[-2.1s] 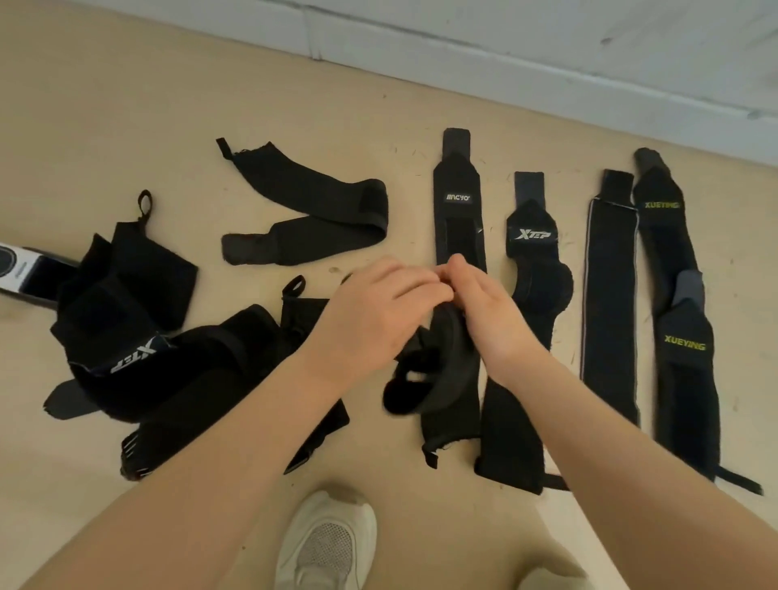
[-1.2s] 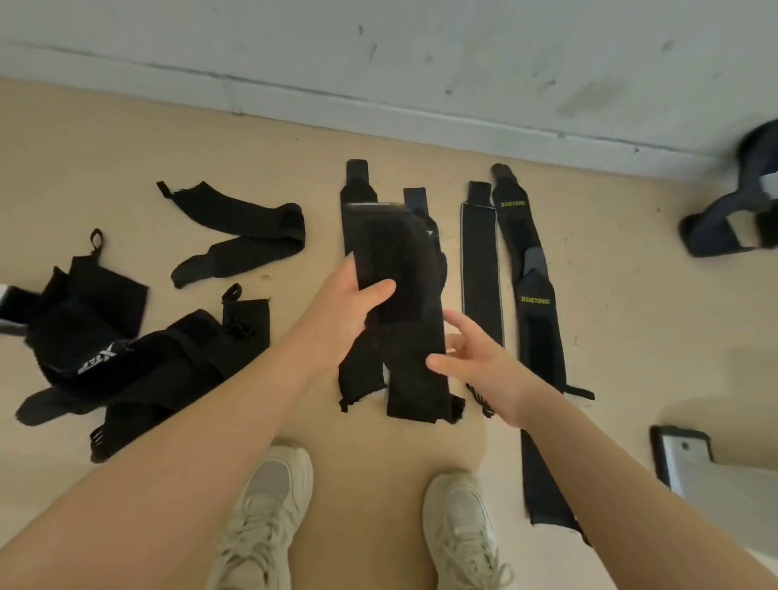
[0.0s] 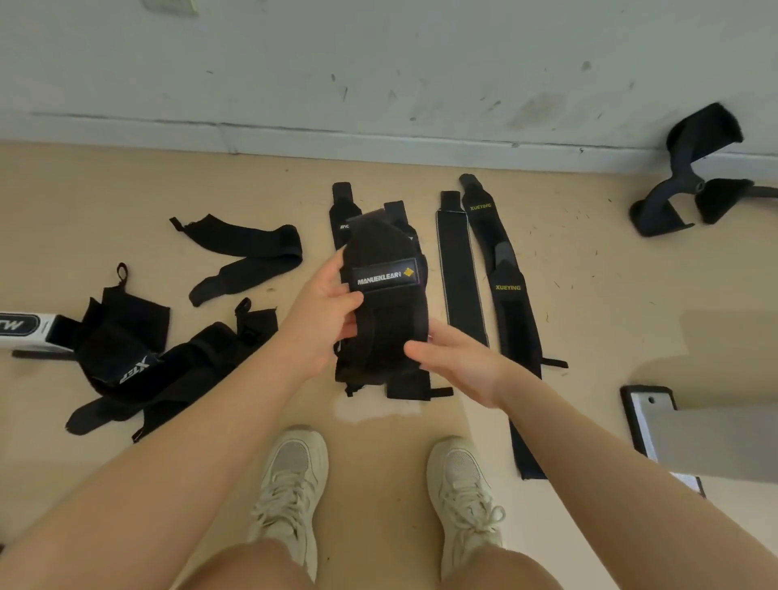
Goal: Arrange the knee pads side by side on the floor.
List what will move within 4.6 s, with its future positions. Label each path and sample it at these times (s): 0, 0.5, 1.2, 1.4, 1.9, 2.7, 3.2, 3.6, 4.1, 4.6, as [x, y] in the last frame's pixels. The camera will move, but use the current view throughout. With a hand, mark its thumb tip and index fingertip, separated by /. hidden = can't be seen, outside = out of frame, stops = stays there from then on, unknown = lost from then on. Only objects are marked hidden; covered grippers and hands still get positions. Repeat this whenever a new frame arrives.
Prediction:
black MANUEKLEAR wrap with yellow emblem: [387, 304] [318, 250] [324, 264] [323, 251] stops
black XUEYING wrap with yellow lettering: [253, 331] [253, 331] [253, 331] [253, 352] [230, 309] [296, 317] [273, 325] [274, 325] [321, 286] [392, 348]
left hand: [364, 290]/[362, 242] [292, 190]/[253, 158] [258, 320]/[245, 297] [267, 351]/[245, 325] [266, 298]/[276, 289] [300, 323]/[290, 343] [284, 309]/[293, 317] [256, 307]/[266, 310] [300, 324]/[316, 329] [384, 363]/[392, 345]
right hand: [394, 343]/[385, 323] [325, 257]/[321, 262] [318, 335]/[297, 309] [298, 348]/[286, 337] [267, 333]/[271, 304] [363, 302]/[357, 302] [295, 332]/[305, 310] [306, 340]/[308, 335] [363, 271]/[355, 268] [424, 310]/[423, 295]

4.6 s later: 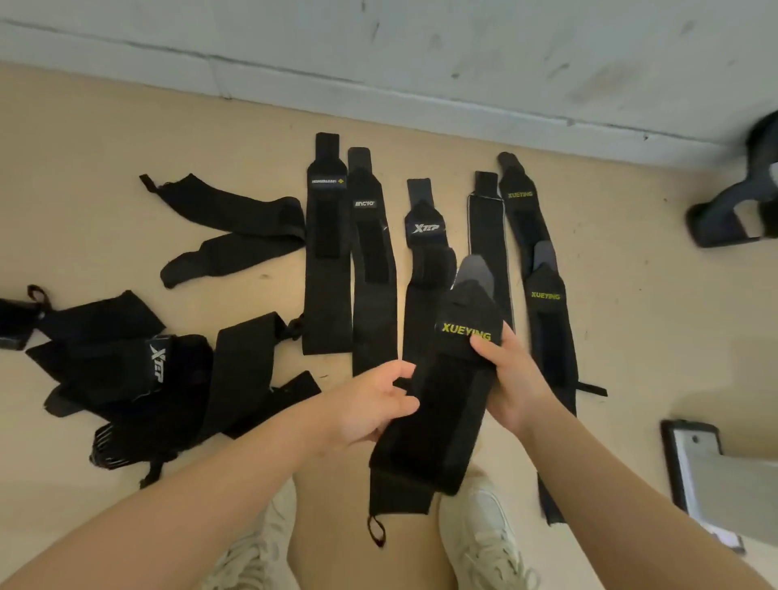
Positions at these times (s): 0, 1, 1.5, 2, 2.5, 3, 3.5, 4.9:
black XUEYING wrap with yellow lettering: [440, 401] [353, 349] [340, 302] [315, 285] [296, 283] [289, 289] [294, 279] [305, 271]
black INCYO wrap with white logo: [241, 225] [241, 225] [241, 225] [180, 231] [179, 244] [179, 244] [179, 244] [324, 226]
left hand: [417, 405]/[424, 376] [326, 317]/[328, 292] [280, 292]/[288, 263] [233, 261]/[235, 225] [263, 293]/[276, 292] [284, 258]/[273, 220] [282, 247]/[266, 208] [305, 236]/[290, 209]
right hand: [470, 335]/[468, 312] [367, 302]/[372, 283] [351, 272]/[351, 254] [326, 263]/[322, 247] [306, 245]/[305, 231] [323, 288]/[322, 253] [332, 283]/[327, 252] [335, 235]/[342, 208]

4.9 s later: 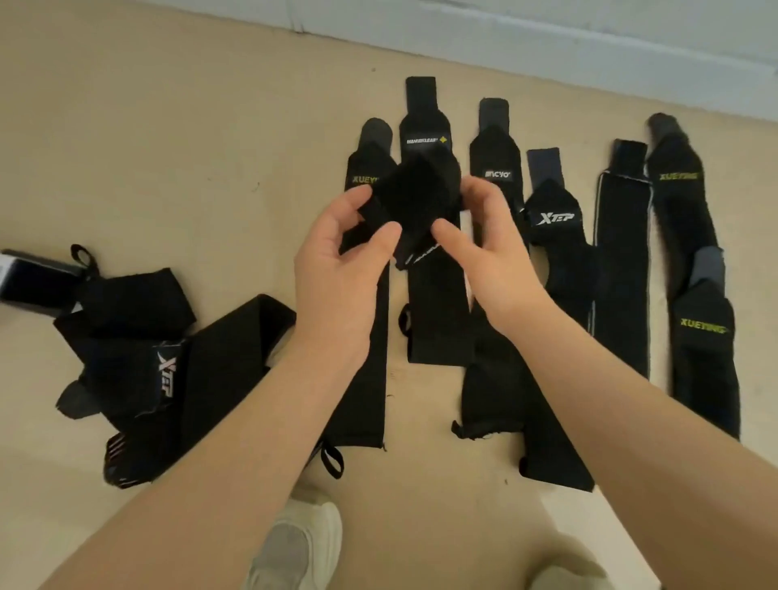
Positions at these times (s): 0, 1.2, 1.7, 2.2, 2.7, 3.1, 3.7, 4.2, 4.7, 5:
black INCYO wrap with white logo: [411, 207] outside [627, 541] [539, 411] [527, 388] [504, 377] [500, 379] [486, 365] stops
left hand: [390, 225]/[373, 183] [639, 565]/[641, 503] [646, 365]/[637, 339] [527, 374]/[510, 351] [473, 358]/[491, 327] [450, 366]/[475, 338] [440, 362]/[467, 336] [416, 373]/[461, 332] [346, 408]/[359, 374] [378, 393]/[388, 359]
right hand: [431, 223]/[444, 183] [751, 499]/[725, 537] [655, 455]/[576, 452] [546, 360]/[550, 313] [542, 300]/[528, 284] [497, 274]/[496, 267] [494, 275]/[526, 262] [471, 354]/[481, 309] [457, 397]/[448, 371] [444, 391]/[443, 355]

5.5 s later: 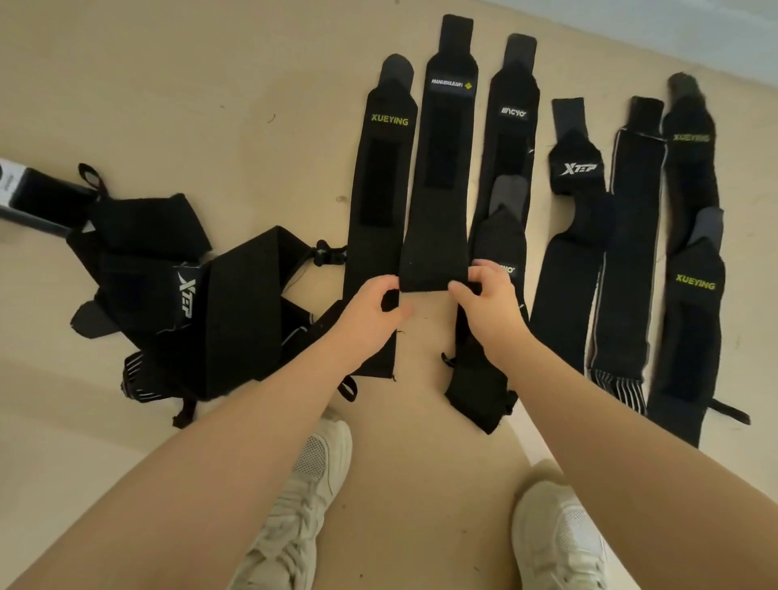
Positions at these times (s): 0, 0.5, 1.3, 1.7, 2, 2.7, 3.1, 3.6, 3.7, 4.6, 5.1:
black INCYO wrap with white logo: [492, 292] [492, 292] [496, 309] [500, 302] [496, 311] stops
black BOKEERSI wrap with grey lettering: [243, 314] [243, 314] [243, 314] [243, 314] [243, 314] [312, 244] [433, 263] [431, 306] [416, 311] [411, 312] outside
left hand: [411, 303]/[409, 275] [404, 292]/[396, 274] [452, 379]/[446, 352] [464, 433]/[463, 439] [359, 308]/[358, 284] [318, 253]/[291, 191] [416, 333]/[409, 202] [358, 310]/[365, 293] [377, 306]/[384, 290] [402, 281]/[423, 265] [559, 150]/[586, 248]
right hand: [452, 278]/[452, 276] [430, 301]/[448, 282] [479, 384]/[502, 378] [498, 394]/[503, 406] [428, 349]/[434, 342] [381, 247]/[366, 256] [476, 231]/[479, 199] [533, 311]/[588, 288] [444, 312]/[474, 239] [427, 316]/[414, 237] [775, 281]/[737, 191]

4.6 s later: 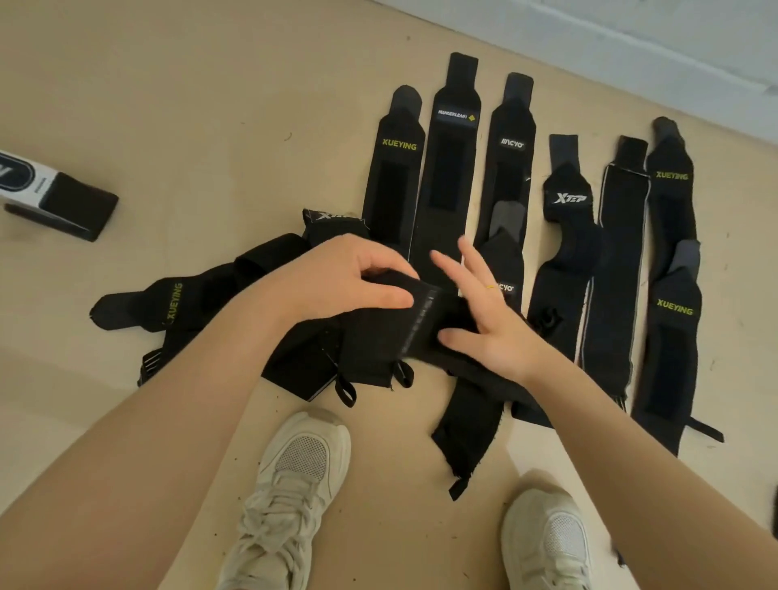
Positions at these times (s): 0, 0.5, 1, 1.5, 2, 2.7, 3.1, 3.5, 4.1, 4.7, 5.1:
black INCYO wrap with white logo: [484, 377] [484, 377] [484, 377] [484, 377] [484, 377] [484, 377] [484, 377] [484, 377] [484, 377] [496, 332] [505, 352]
black BOKEERSI wrap with grey lettering: [419, 322] [640, 321] [767, 555] [563, 457] [458, 348] [423, 348] [417, 352] [415, 351] [419, 358] [411, 371] [403, 377]
left hand: [411, 294]/[431, 280] [556, 190]/[576, 273] outside [627, 414]/[618, 362] [486, 295]/[478, 286] [427, 262]/[416, 243] [423, 278]/[403, 254] [413, 285]/[409, 299] [410, 384]/[410, 380] [387, 404]/[391, 367] [442, 387]/[460, 353]
right hand: [430, 327]/[422, 255] [728, 307]/[699, 232] outside [665, 375]/[671, 340] [504, 254]/[504, 223] [445, 230]/[458, 178] [448, 248]/[448, 192] [456, 212]/[466, 182] [427, 448]/[422, 440] [453, 428]/[444, 408] [524, 353]/[545, 339]

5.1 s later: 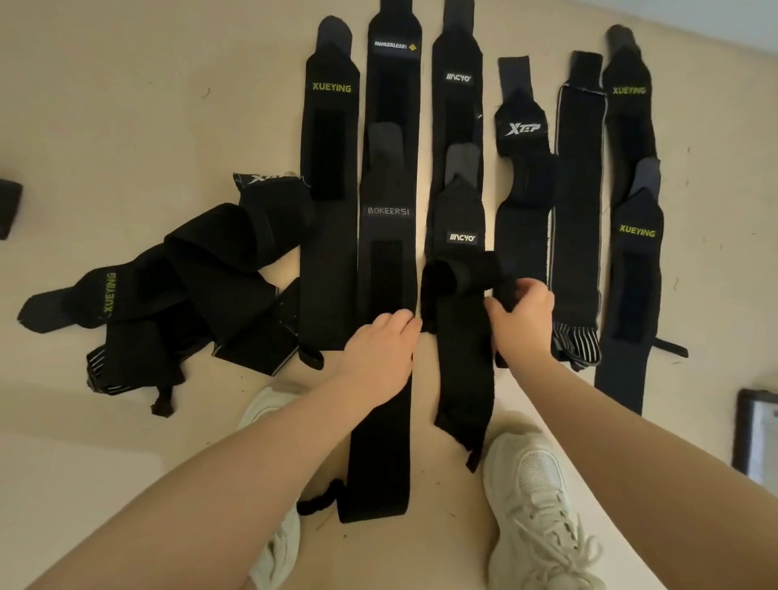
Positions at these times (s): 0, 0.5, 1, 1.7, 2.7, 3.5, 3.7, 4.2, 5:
black INCYO wrap with white logo: [462, 298] [481, 296] outside stops
black XTEP wrap with white logo: [241, 241] [241, 241] [241, 241] [327, 215] hidden hidden outside outside [721, 428]
left hand: [407, 343]/[422, 306] [454, 298]/[437, 286] [370, 285]/[371, 265] [297, 207]/[312, 154] unknown
right hand: [488, 297]/[509, 281] [479, 281]/[473, 282] [410, 319]/[409, 292] [387, 177]/[347, 205] unknown

